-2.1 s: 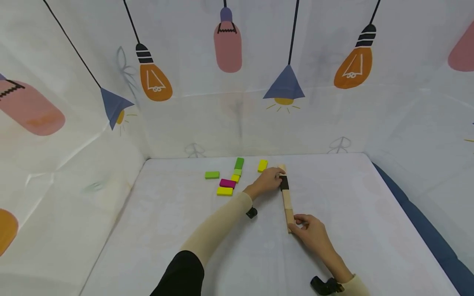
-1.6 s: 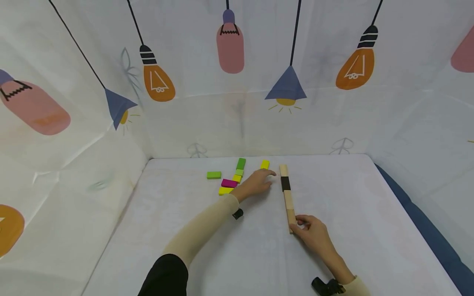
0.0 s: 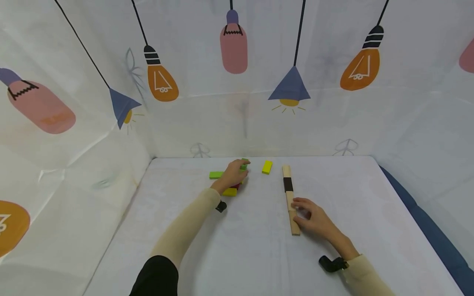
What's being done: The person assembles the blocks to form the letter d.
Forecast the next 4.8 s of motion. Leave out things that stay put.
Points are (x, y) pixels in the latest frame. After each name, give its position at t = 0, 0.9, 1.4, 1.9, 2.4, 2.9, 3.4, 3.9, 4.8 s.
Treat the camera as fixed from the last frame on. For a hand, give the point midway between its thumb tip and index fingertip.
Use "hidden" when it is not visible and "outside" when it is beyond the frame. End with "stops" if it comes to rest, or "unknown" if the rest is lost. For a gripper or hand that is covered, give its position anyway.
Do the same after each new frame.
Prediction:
yellow block: (267, 167) (268, 166) (268, 165) (268, 166) (268, 168) (267, 168) (268, 179) (274, 189) (278, 191)
left hand: (250, 168) (269, 170) (269, 168) (268, 169) (269, 171) (267, 170) (269, 182) (274, 191) (278, 193)

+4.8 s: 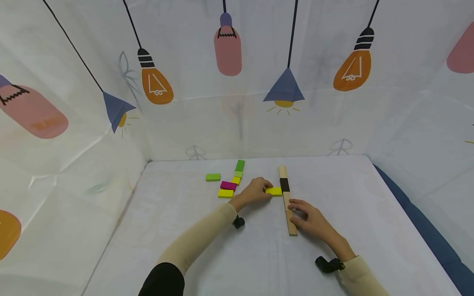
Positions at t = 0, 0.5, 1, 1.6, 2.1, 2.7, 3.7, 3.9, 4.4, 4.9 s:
left hand: (274, 194) (275, 193) (275, 193) (274, 193) (274, 193) (267, 189) (230, 175) (221, 174) (214, 177) (213, 179)

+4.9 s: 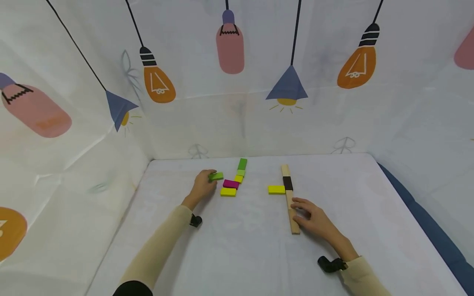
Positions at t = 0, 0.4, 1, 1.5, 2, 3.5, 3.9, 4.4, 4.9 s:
green block: (216, 176) (217, 177) (216, 173) (223, 167) (241, 175) (261, 192) stops
left hand: (216, 177) (216, 178) (215, 175) (223, 169) (241, 178) (262, 195) stops

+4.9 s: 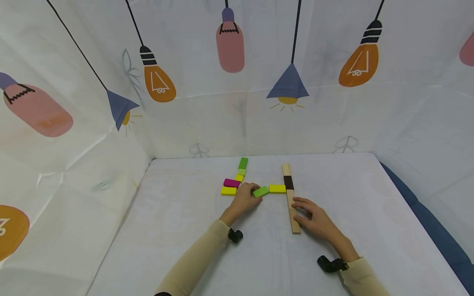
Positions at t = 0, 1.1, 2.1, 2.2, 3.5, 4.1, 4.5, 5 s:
yellow block: (229, 191) (229, 191) (229, 191) (229, 191) (236, 194) (243, 198) stops
left hand: (263, 195) (240, 186) (227, 191) (228, 191) (239, 196) (248, 200) stops

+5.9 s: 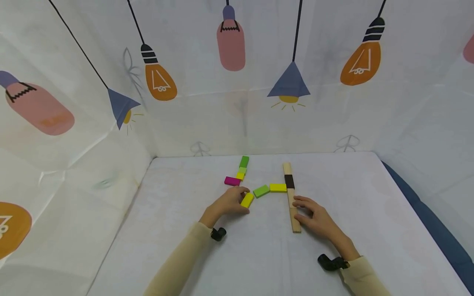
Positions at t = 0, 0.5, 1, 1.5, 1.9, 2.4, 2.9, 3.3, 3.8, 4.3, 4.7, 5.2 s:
left hand: (251, 204) (253, 205) (252, 205) (253, 205) (253, 205) (254, 206) (254, 207) (255, 208) (251, 201) (239, 185) (234, 184) (232, 185)

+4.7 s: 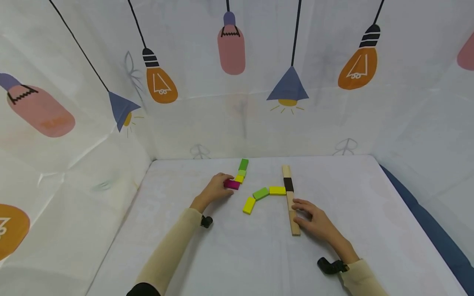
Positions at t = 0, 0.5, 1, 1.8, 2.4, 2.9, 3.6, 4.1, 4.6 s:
magenta block: (232, 185) (231, 185) (229, 189) (229, 199) (231, 209) (232, 210) (243, 222) stops
left hand: (234, 187) (232, 188) (229, 191) (230, 202) (233, 212) (235, 215) (247, 227) (244, 228) (239, 226)

